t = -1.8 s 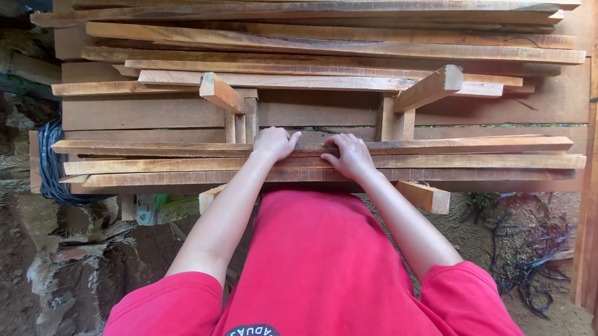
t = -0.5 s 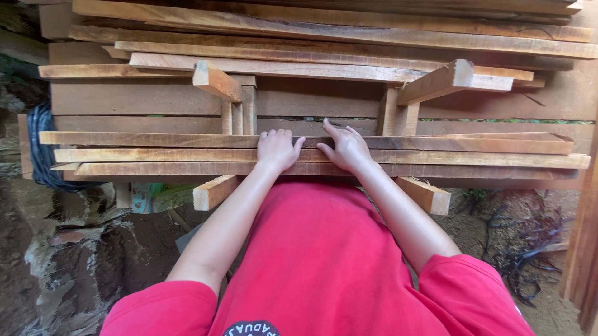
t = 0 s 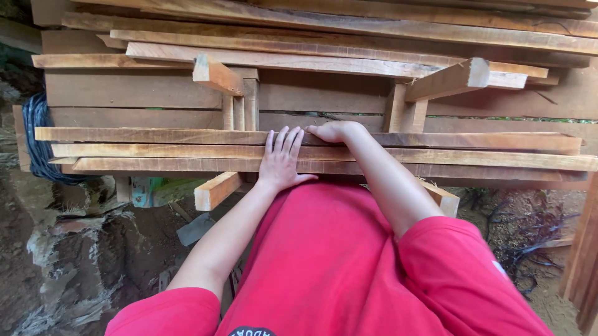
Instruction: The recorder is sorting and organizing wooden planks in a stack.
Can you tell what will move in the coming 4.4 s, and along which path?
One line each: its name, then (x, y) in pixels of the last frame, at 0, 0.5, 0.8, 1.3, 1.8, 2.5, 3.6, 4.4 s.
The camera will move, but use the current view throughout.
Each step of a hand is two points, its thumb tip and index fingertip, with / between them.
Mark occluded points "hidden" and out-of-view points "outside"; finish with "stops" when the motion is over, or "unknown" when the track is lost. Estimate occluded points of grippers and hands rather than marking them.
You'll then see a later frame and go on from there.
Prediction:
orange plank with dark stain: (308, 139) (304, 143) (302, 146) (305, 153) (313, 144) (313, 137) (311, 101) (310, 101)
pale yellow plank: (318, 153) (318, 153) (318, 153) (318, 153) (318, 153) (323, 155) (326, 117) (322, 117)
brown plank with tapered ends: (318, 167) (318, 167) (318, 167) (318, 167) (318, 167) (324, 167) (324, 132) (320, 132)
left hand: (312, 180)/(302, 131) (316, 176)/(302, 128) (315, 177)/(302, 132) (319, 176)/(304, 134) (317, 181)/(304, 134) (311, 172)/(307, 150) (300, 105)/(292, 130) (294, 136)/(315, 97)
right hand: (308, 127)/(328, 134) (301, 128)/(317, 138) (300, 129)/(314, 136) (310, 128)/(300, 134) (315, 141)/(322, 138) (324, 180)/(320, 131) (342, 139)/(325, 100) (335, 143)/(324, 99)

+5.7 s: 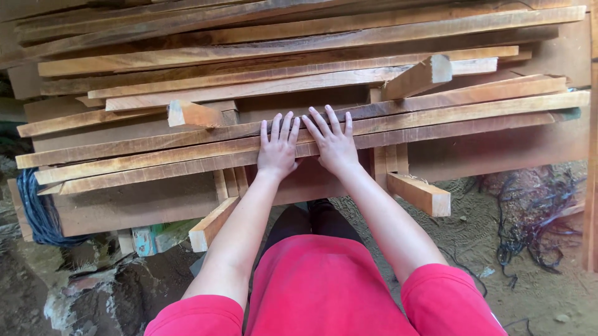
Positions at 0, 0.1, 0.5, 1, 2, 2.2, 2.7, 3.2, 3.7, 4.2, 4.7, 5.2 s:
orange plank with dark stain: (297, 123) (295, 121) (322, 116) stops
pale yellow plank: (308, 135) (306, 134) (333, 128) stops
brown plank with tapered ends: (308, 149) (305, 148) (332, 142) stops
golden brown plank: hidden hidden hidden hidden (423, 72) (425, 70) (424, 70) (424, 68) (413, 81) (404, 89) (396, 96) (401, 96)
left hand: (292, 160)/(296, 119) (290, 160)/(297, 119) (313, 153)/(297, 111) (466, 109)/(460, 72) (491, 100)/(476, 62) (492, 99)/(477, 62) (491, 98)/(476, 64) (491, 95)/(477, 63) (491, 101)/(478, 67) (489, 105)/(477, 71) (488, 107)/(479, 72) (486, 108)/(474, 75)
right hand: (325, 157)/(306, 118) (324, 158)/(306, 118) (307, 146)/(317, 114) (476, 106)/(480, 79) (517, 54)/(504, 57) (505, 63)/(492, 75) (497, 71)/(483, 83) (513, 66)/(499, 77) (525, 73)/(510, 82) (528, 77)/(515, 84) (550, 66)/(545, 71) (555, 65)/(541, 70)

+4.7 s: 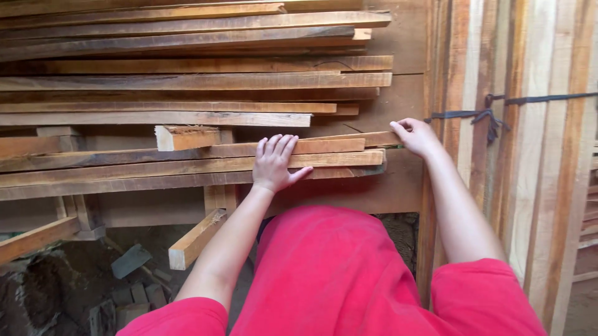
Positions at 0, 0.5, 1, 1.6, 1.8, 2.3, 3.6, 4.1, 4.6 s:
orange plank with dark stain: (182, 154) (182, 154) (182, 154) (182, 154) (182, 154) (182, 154) (183, 154) (180, 154) (199, 148)
golden brown plank: (243, 144) (245, 144) (243, 147) (231, 145) (231, 145) (236, 142) (232, 144) stops
left hand: (311, 169)/(297, 136) (310, 169)/(296, 137) (307, 156)/(299, 143) (307, 154)/(299, 141) (305, 153)/(297, 140) (307, 153)/(299, 140) (315, 152)/(309, 140) (312, 150)/(309, 138) (332, 147)/(328, 134)
right hand: (392, 126)/(396, 127) (400, 124)/(392, 126) (399, 124)/(391, 128) (373, 128)/(365, 134) (366, 129)/(360, 130) (363, 142)/(362, 136) (365, 118)/(350, 131) (364, 131)/(361, 130) (375, 127)/(363, 128)

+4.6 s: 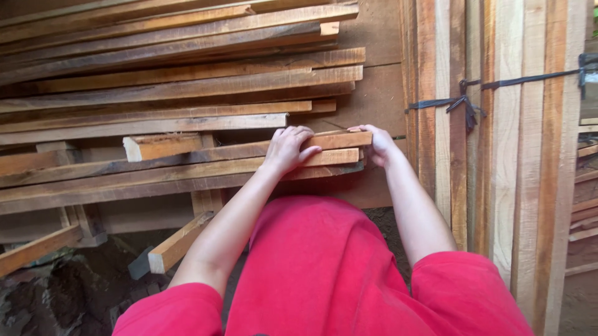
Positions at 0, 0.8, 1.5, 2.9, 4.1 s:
left hand: (317, 149)/(313, 136) (300, 172)/(285, 134) (301, 170)/(286, 138) stops
right hand: (362, 125)/(352, 126) (366, 110)/(349, 119) (363, 145)/(355, 141) (363, 142)/(355, 142) (351, 162)/(364, 151)

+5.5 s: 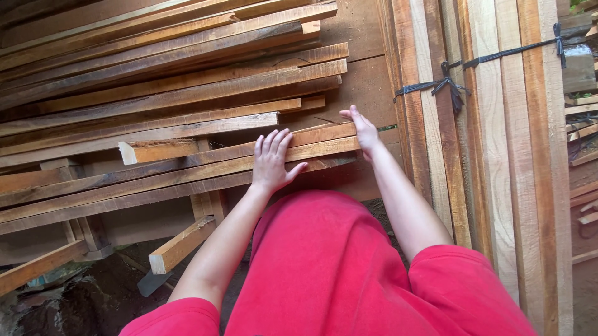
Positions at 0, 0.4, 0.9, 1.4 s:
left hand: (306, 165)/(292, 135) (301, 142)/(295, 128) (304, 133)/(296, 127) (301, 127)/(296, 133)
right hand: (355, 106)/(341, 113) (363, 98)/(343, 110) (361, 100)/(343, 111) (350, 107)/(338, 118)

